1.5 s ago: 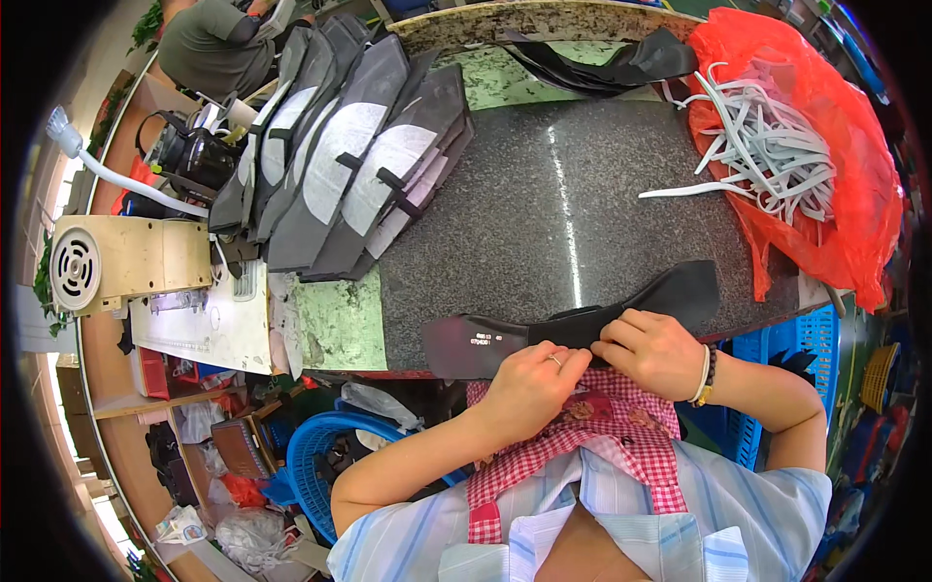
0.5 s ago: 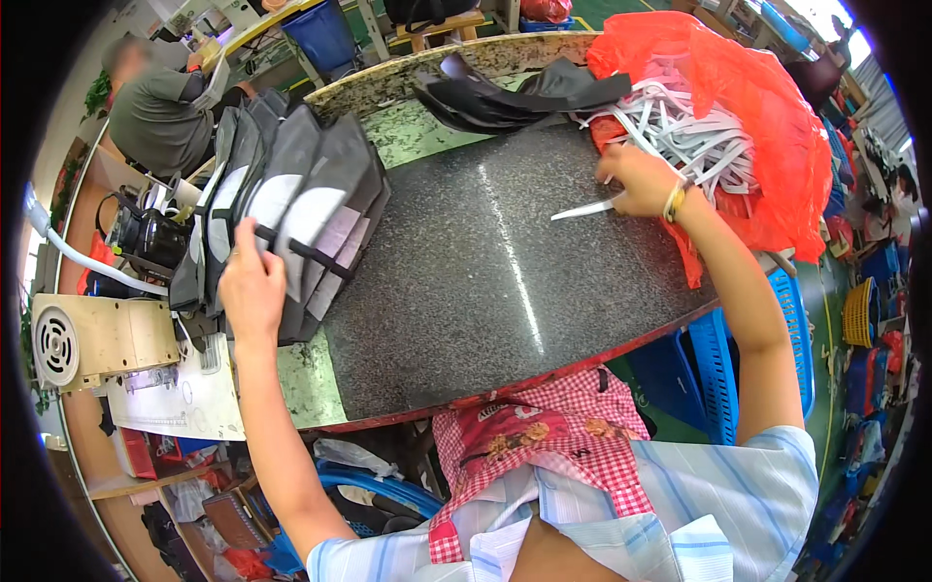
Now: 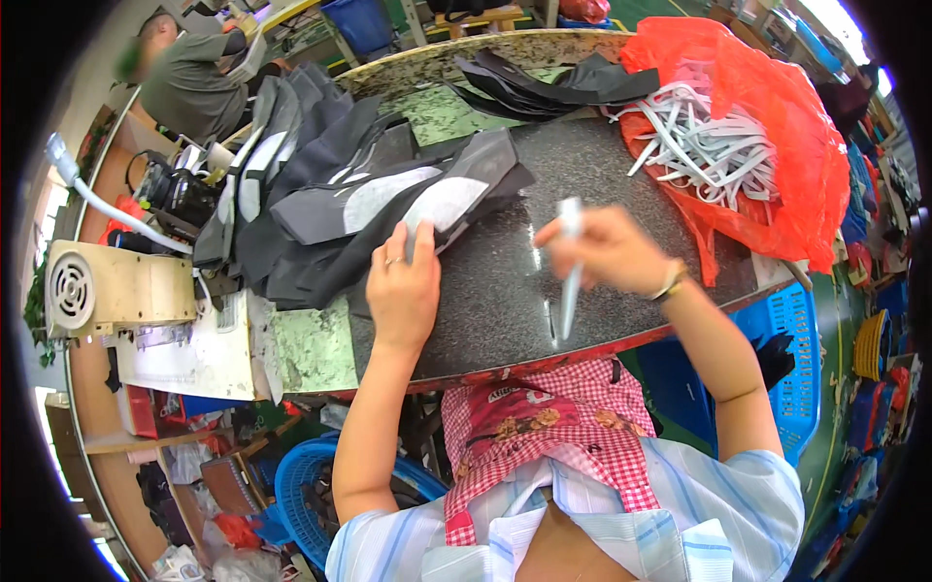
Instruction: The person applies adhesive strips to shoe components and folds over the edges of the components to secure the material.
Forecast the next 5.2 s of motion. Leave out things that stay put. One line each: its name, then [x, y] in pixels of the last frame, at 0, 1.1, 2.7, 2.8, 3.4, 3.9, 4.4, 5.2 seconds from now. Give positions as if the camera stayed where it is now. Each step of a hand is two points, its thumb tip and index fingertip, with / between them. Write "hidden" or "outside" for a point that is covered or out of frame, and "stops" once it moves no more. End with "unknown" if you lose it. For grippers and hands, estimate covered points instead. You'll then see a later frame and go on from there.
black shoe upper piece with white patch: [437, 204] [542, 298] [536, 316] [542, 310] [539, 303] [529, 314] [534, 329] [532, 327]
white adhesive strip: [571, 255] [624, 310] [538, 323] [550, 316] [544, 311] [577, 303] [483, 331] [485, 329]
left hand: [428, 254]/[427, 219] [555, 356]/[558, 327] [557, 368]/[543, 343] [575, 371]/[560, 339] [551, 354]/[563, 311] [582, 304]/[581, 259] [585, 330]/[594, 303] [529, 372]/[543, 339]
right hand: [557, 240]/[539, 239] [616, 302]/[589, 312] [572, 309]/[578, 299] [596, 298]/[597, 288] [616, 284]/[630, 253] [630, 322]/[624, 288] [644, 297]/[634, 287] [610, 353]/[581, 315]

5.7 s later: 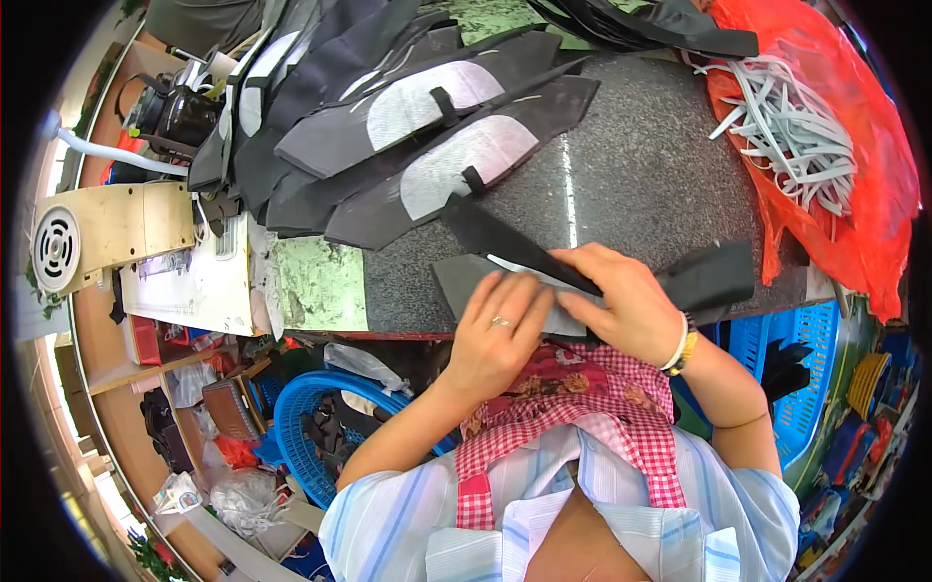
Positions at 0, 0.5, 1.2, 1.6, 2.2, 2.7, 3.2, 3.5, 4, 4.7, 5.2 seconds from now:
black shoe upper piece with white patch: [582, 291] [582, 298] [568, 304] [574, 309] [581, 303] [680, 23] [670, 36] stops
black shoe upper piece with white patch: [466, 163] [466, 163] [466, 163] [466, 163] [466, 163] [489, 146] [575, 235] [554, 268] [570, 278] [565, 277] [572, 268]
white adhesive strip: hidden hidden hidden hidden hidden hidden [721, 136] [676, 199] [568, 302] [571, 285] [572, 286]
left hand: [535, 335]/[547, 291] [492, 288]/[480, 273] [456, 258]/[442, 260] [497, 308]/[487, 271] [575, 350]/[591, 322] [461, 194]/[459, 136] [551, 290]/[571, 260] [552, 329]/[567, 311] [490, 301]/[486, 290] [569, 338]/[576, 308] [570, 327]/[594, 284]
right hand: [574, 299]/[561, 258] [550, 342]/[531, 300] [535, 388]/[511, 300] [582, 353]/[553, 309] [650, 354]/[646, 306] [688, 57]/[675, 42] [721, 118]/[717, 105] [677, 190]/[673, 191] [605, 307]/[598, 286] [629, 280]/[630, 267] [649, 257]/[663, 235]

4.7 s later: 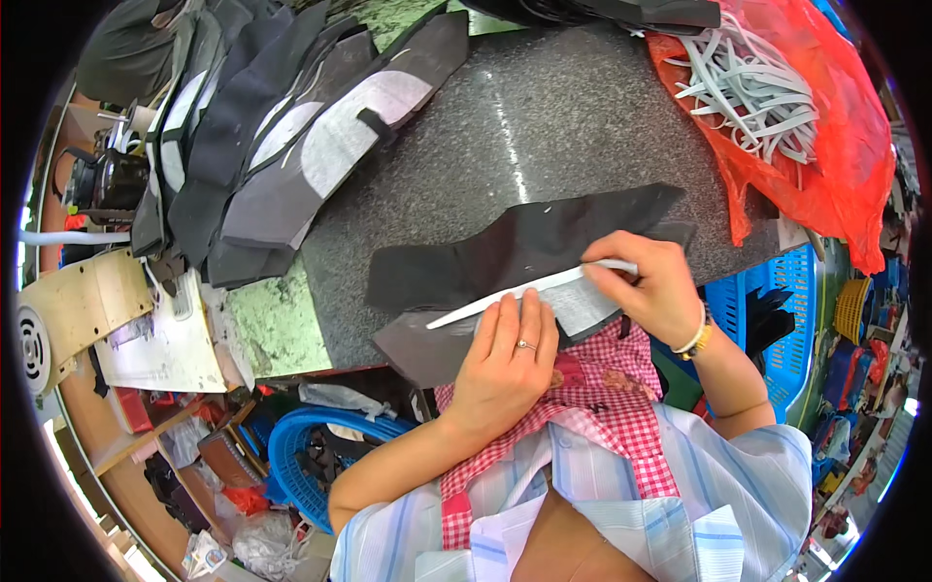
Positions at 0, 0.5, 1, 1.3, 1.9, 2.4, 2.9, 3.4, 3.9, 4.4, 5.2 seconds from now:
black shoe upper piece with white patch: [524, 279] [529, 269] [537, 263] [522, 276] [522, 297] [512, 301] [517, 294] [522, 305] [526, 300] [530, 310] [528, 311]
white adhesive strip: [532, 287] [533, 287] [555, 274] [572, 260] [460, 319] [465, 317] [447, 304] [460, 304] [455, 299] stops
left hand: [539, 340]/[542, 308] [539, 328]/[557, 279] [567, 312]/[573, 249] [567, 262]/[561, 204] [580, 299]/[593, 260] [575, 347]/[573, 310] [496, 354]/[503, 314] [435, 339]/[437, 307] [433, 335]/[432, 301] [462, 347]/[439, 312] [455, 344]/[430, 303]
right hand: [593, 270]/[593, 256] [612, 241]/[623, 216] [641, 296]/[631, 254] [619, 294]/[615, 242] [655, 245]/[623, 206] [612, 318]/[574, 262] [566, 332]/[529, 292] [502, 305]/[478, 281] [496, 310]/[471, 280] [494, 332]/[469, 303] [487, 304]/[479, 284]

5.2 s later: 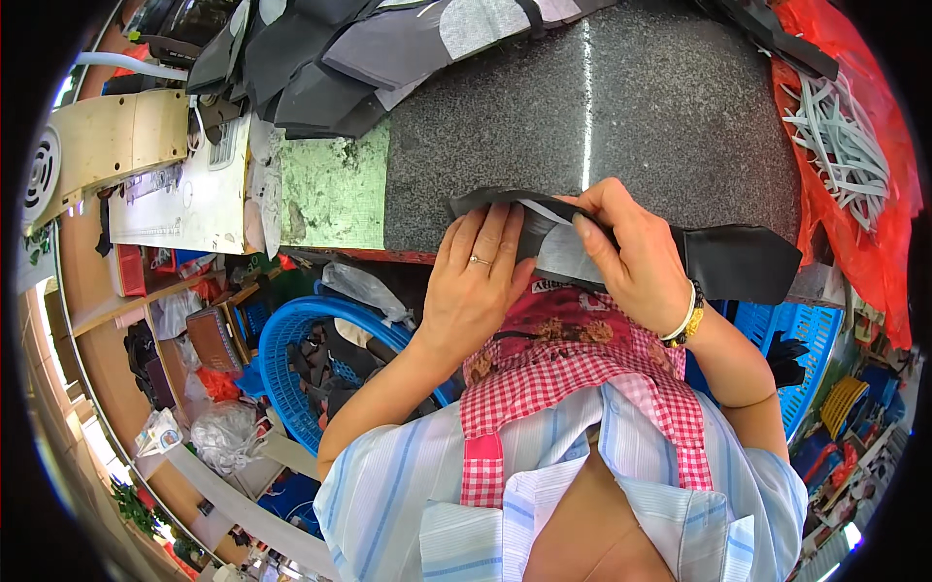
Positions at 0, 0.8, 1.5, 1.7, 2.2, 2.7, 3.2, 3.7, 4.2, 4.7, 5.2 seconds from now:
black shoe upper piece with white patch: [612, 250] [610, 258] [594, 256] [600, 246] [599, 246] [609, 230] [734, 1] outside stops
black shoe upper piece with white patch: [488, 22] [488, 22] [488, 22] [488, 22] [488, 22] [488, 22] [502, 2] [634, 197] [650, 210] [637, 254] [637, 254]
white adhesive strip: hidden hidden hidden hidden hidden hidden hidden hidden hidden [766, 34] [846, 167]
bunch of white adhesive strips: hidden hidden hidden hidden hidden hidden hidden [815, 84] [797, 116] [721, 117] [651, 91]
left hand: [521, 264]/[515, 210] [479, 193]/[450, 208] [471, 202]/[459, 202] [482, 212]/[490, 192] [570, 285]/[600, 255] [585, 290]/[596, 262] [424, 38]/outside [580, 228]/[623, 206] [619, 251]/[647, 222] [704, 183]/[687, 70] [587, 7]/outside
right hand: [582, 227]/[580, 204] [553, 307]/[556, 271] [555, 332]/[532, 248] [554, 302]/[515, 220] [655, 297]/[639, 268] [656, 304]/[656, 262] [765, 68]/[766, 38] [842, 79]/[847, 65] [824, 55]/[815, 55] [755, 32]/[695, 9] [824, 105]/[792, 85]

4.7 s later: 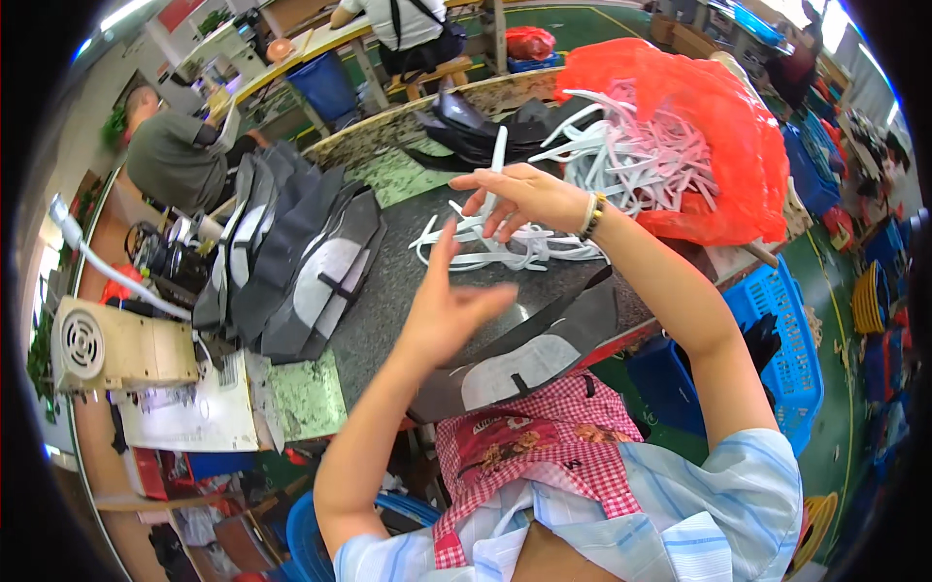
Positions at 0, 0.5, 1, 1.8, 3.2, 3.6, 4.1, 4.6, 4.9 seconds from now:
black shoe upper piece with white patch: [520, 364] [520, 364] [520, 364] [520, 364] [511, 368] [518, 361] [516, 365] [504, 357] [494, 345]
white adhesive strip: [497, 163] [591, 192] [588, 174] [513, 361] [504, 352] [515, 349] [515, 349] [469, 344] [494, 349]
bunch of white adhesive strips: [507, 242] [475, 253] [470, 240] stops
left hand: [505, 295]/[465, 232] [408, 224]/[404, 205] [432, 200]/[418, 183] [443, 380]/[447, 365] [513, 393]/[505, 374] [515, 384]/[522, 353] [515, 381]/[529, 342] [498, 386]/[511, 350] [505, 406]/[507, 357]
right hand: [479, 176]/[454, 186] [540, 176]/[522, 184] [571, 161]/[548, 161] [523, 361]/[507, 352] [534, 353]/[535, 340] [566, 325]/[567, 306] [563, 307]/[580, 278] [534, 220]/[471, 251] [579, 361]/[564, 352]

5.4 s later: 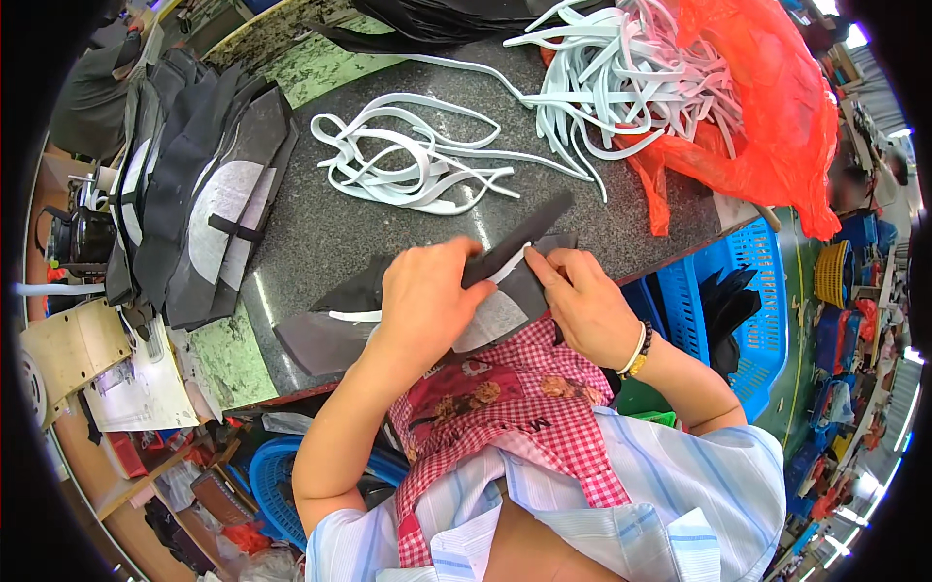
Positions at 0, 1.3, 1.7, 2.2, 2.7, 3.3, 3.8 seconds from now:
black shoe upper piece with white patch: [444, 298] [443, 315] [434, 319] [451, 319] [448, 317] [450, 330] [450, 321]
white adhesive strip: [492, 278] [361, 327] [368, 325] [376, 323] [385, 321] hidden hidden
left hand: [489, 304]/[473, 253] [409, 364]/[405, 338] [411, 367]/[363, 337] [413, 375]/[367, 333] [408, 383]/[370, 331] [330, 332]/[328, 339] [321, 333]/[308, 323]
right hand: [559, 302]/[532, 257] [422, 350]/[405, 307] [378, 347]/[349, 319] [401, 348]/[383, 326] [389, 323]/[381, 309] [422, 380]/[387, 356] [425, 384]/[366, 346]

